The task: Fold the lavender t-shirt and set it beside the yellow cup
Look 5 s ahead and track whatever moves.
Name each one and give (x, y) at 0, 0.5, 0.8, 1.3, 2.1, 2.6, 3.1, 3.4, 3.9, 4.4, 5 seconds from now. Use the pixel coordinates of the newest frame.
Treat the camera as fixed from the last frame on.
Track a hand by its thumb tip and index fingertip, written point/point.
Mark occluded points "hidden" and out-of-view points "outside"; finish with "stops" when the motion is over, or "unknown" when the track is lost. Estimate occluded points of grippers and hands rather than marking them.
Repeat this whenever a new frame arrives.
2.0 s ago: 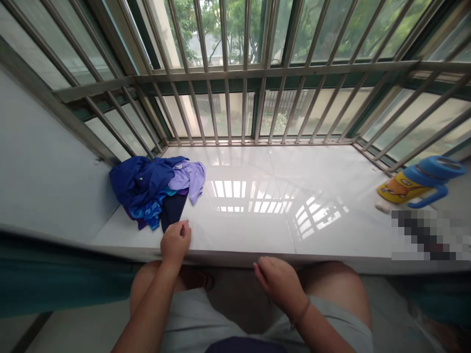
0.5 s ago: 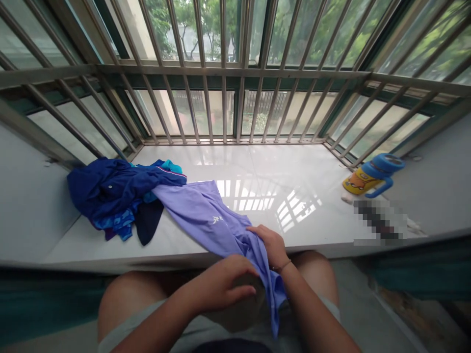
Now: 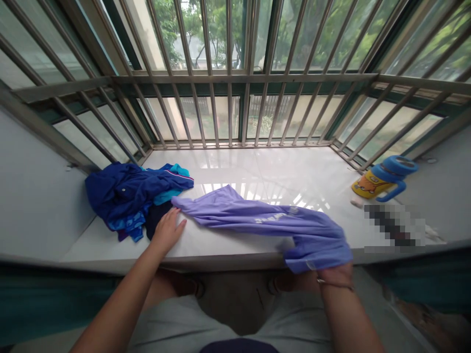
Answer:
lavender t-shirt: (230, 235) (238, 246) (243, 254) (241, 244) stops
left hand: (183, 219)/(181, 209) (214, 222)/(212, 211) stops

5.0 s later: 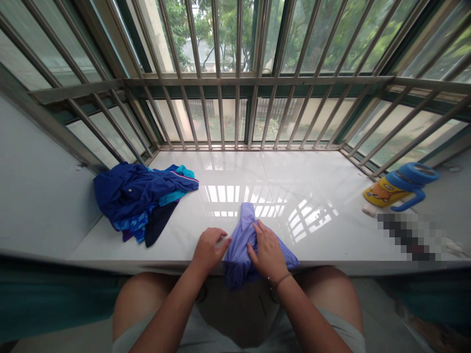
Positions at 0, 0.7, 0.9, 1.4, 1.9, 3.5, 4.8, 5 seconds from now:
lavender t-shirt: (245, 250) (249, 256) (246, 257) (245, 256) (223, 262) (253, 241) (249, 234) (249, 234)
left hand: (230, 239)/(228, 237) (218, 246)/(221, 250) (227, 252)/(228, 258) (229, 228)/(227, 232) (179, 240)/(177, 242) (303, 253)/(299, 248) (230, 204)/(228, 194) (230, 204)/(228, 194)
right hand: (251, 242)/(252, 224) (256, 240)/(254, 227) (251, 242)/(253, 227) (247, 242)/(252, 227) (254, 241)/(254, 239) unknown

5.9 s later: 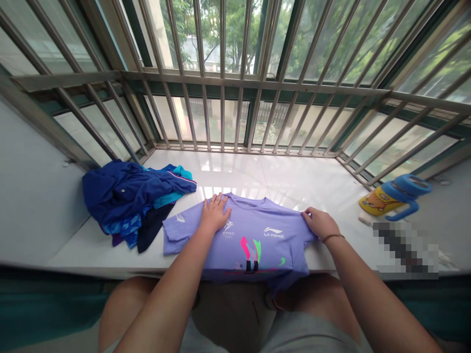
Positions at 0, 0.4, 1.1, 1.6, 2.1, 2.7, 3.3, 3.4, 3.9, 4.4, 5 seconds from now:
right hand: (302, 212)/(305, 216) (289, 204)/(291, 206) (260, 193)/(263, 193) (321, 245)/(323, 254) (289, 279)/(287, 280) (332, 280)/(331, 288) unknown

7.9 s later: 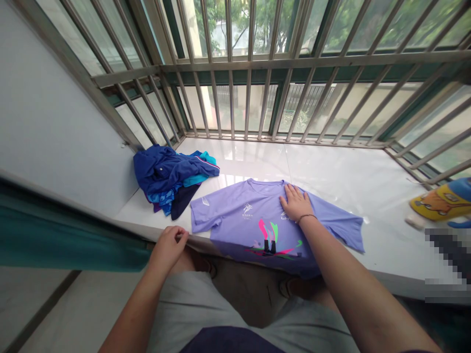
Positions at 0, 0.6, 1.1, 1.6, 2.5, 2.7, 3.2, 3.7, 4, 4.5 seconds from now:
left hand: (186, 231)/(185, 234) (211, 202)/(212, 194) (247, 195)/(247, 187) (254, 185)/(251, 176) unknown

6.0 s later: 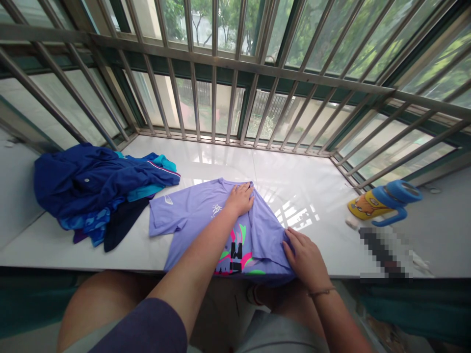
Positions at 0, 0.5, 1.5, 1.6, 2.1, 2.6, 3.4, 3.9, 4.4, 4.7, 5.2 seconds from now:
lavender t-shirt: (235, 232) (235, 233) (232, 236) (232, 237) (231, 239) (233, 239) (233, 239) (234, 241) (233, 243) (237, 244) (237, 244)
left hand: (253, 197)/(254, 188) (253, 197)/(251, 186) (194, 193)/(197, 189) (173, 201)/(168, 198) (187, 202)/(188, 200) (187, 239)/(195, 230) (176, 231)/(186, 228) (180, 231)/(185, 225) (179, 229)/(184, 223) (179, 230)/(184, 225) (180, 233)/(185, 228)
right hand: (286, 241)/(286, 231) (258, 227)/(258, 215) (245, 207)/(249, 195) (245, 207)/(249, 195) (245, 206)/(249, 194) (245, 207)/(249, 195) (245, 207)/(249, 194) (240, 209)/(243, 201) (227, 231)/(229, 237) (230, 246)/(233, 254) (227, 216)/(232, 215)

